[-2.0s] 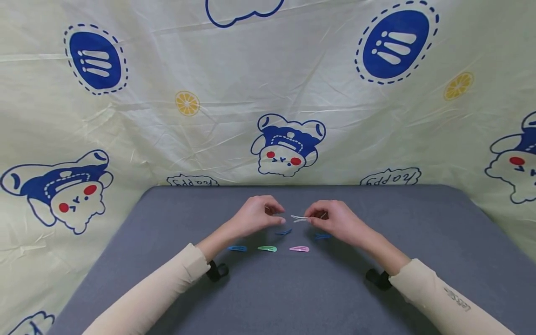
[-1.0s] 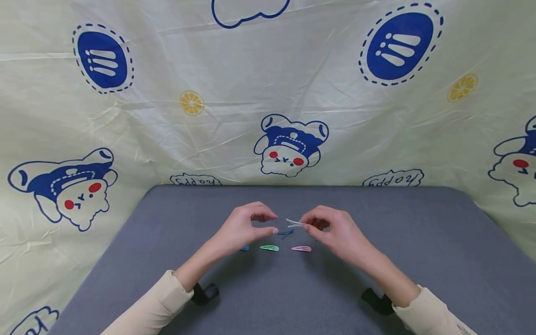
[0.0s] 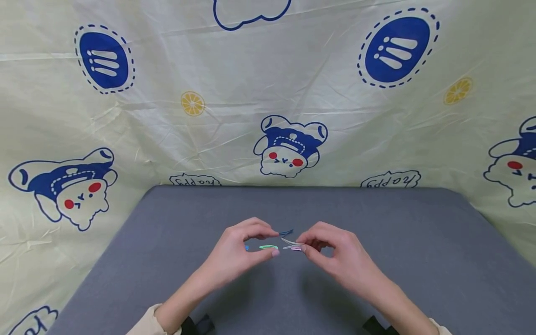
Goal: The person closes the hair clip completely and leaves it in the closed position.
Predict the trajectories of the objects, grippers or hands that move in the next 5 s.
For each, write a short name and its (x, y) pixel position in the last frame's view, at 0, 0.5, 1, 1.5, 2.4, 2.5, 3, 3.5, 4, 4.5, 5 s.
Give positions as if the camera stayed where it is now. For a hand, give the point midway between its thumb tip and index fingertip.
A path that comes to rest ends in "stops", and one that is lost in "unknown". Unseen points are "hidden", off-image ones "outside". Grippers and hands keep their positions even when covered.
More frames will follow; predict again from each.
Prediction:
white snap hair clip: (292, 245) (290, 252) (292, 252) (289, 252) (285, 255) stops
left hand: (289, 244) (289, 251) (290, 251) (292, 253) (292, 253) (291, 253) (291, 256) stops
right hand: (306, 247) (305, 255) (306, 253) (304, 253) (299, 257) stops

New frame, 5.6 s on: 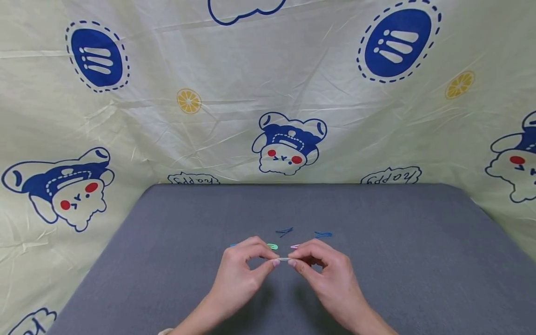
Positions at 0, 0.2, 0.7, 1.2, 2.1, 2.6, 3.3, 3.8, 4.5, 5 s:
white snap hair clip: (283, 259) (283, 257) (284, 256) (281, 255) (268, 257) (258, 256) (243, 248) (236, 249) (235, 252) (236, 255)
left hand: (290, 259) (290, 260) (291, 258) (287, 255) (275, 257) (264, 257) (249, 248) (242, 247) (241, 252) (241, 256)
right hand: (297, 258) (298, 258) (298, 255) (296, 256) (283, 257) (273, 255) (258, 246) (252, 246) (251, 249) (252, 255)

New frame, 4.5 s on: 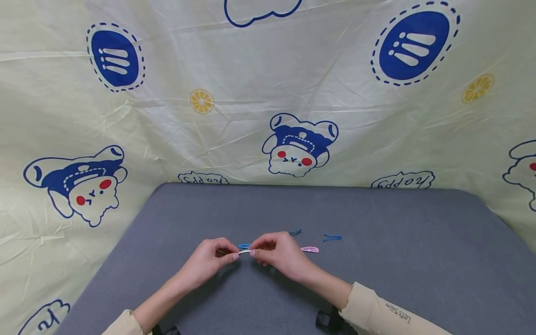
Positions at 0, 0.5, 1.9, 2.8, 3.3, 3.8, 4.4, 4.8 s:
left hand: (250, 253) (250, 256) (249, 260) (249, 259) (248, 257) (255, 246) (273, 242) (279, 233)
right hand: (260, 250) (260, 255) (260, 260) (260, 261) (265, 260) (275, 252) (289, 243) (298, 238)

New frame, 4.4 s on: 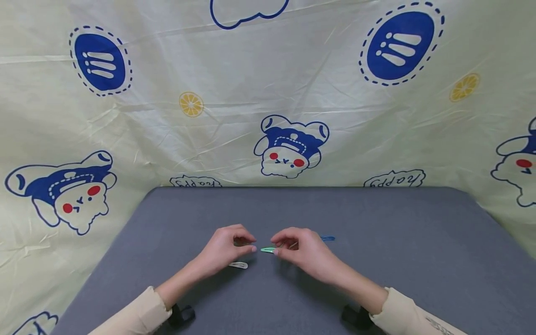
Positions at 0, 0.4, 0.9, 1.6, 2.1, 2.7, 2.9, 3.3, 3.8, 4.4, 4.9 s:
left hand: (266, 244) (272, 236) (273, 229) (279, 229) (280, 233) stops
right hand: (281, 246) (291, 240) (299, 232) (299, 228) (300, 231) (299, 233) (300, 233) (301, 232) stops

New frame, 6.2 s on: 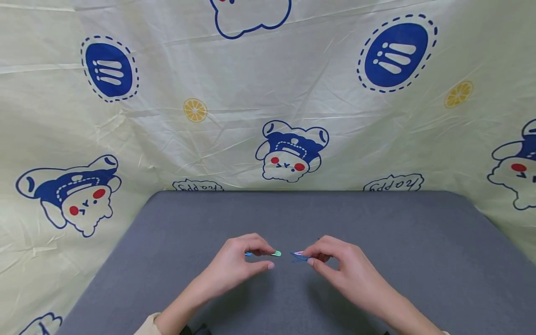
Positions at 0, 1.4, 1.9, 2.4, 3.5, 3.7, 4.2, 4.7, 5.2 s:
blue snap hair clip: (300, 258) (302, 267) (296, 272) (292, 276) (290, 279) stops
left hand: (285, 258) (289, 271) (293, 271) (298, 277) (295, 280) stops
right hand: (313, 258) (316, 268) (311, 272) (307, 277) (304, 279) stops

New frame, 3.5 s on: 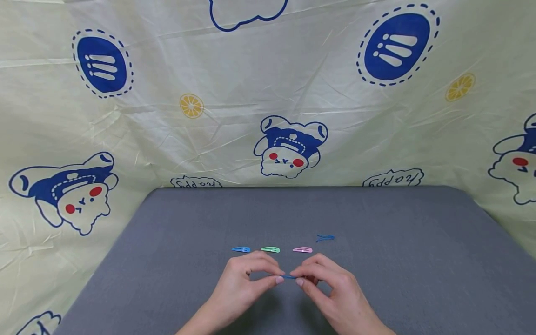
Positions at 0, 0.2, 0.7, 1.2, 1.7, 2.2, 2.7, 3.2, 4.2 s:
blue snap hair clip: (288, 276) (288, 276) (288, 279) (288, 279) (288, 279) (289, 277) (288, 274) (287, 273) (278, 262)
left hand: (293, 277) (293, 277) (295, 278) (294, 281) (295, 280) (296, 278) (294, 276) (291, 274) (283, 263)
right hand: (302, 277) (303, 277) (303, 278) (302, 277) (302, 278) (303, 277) (302, 274) (301, 271) (291, 261)

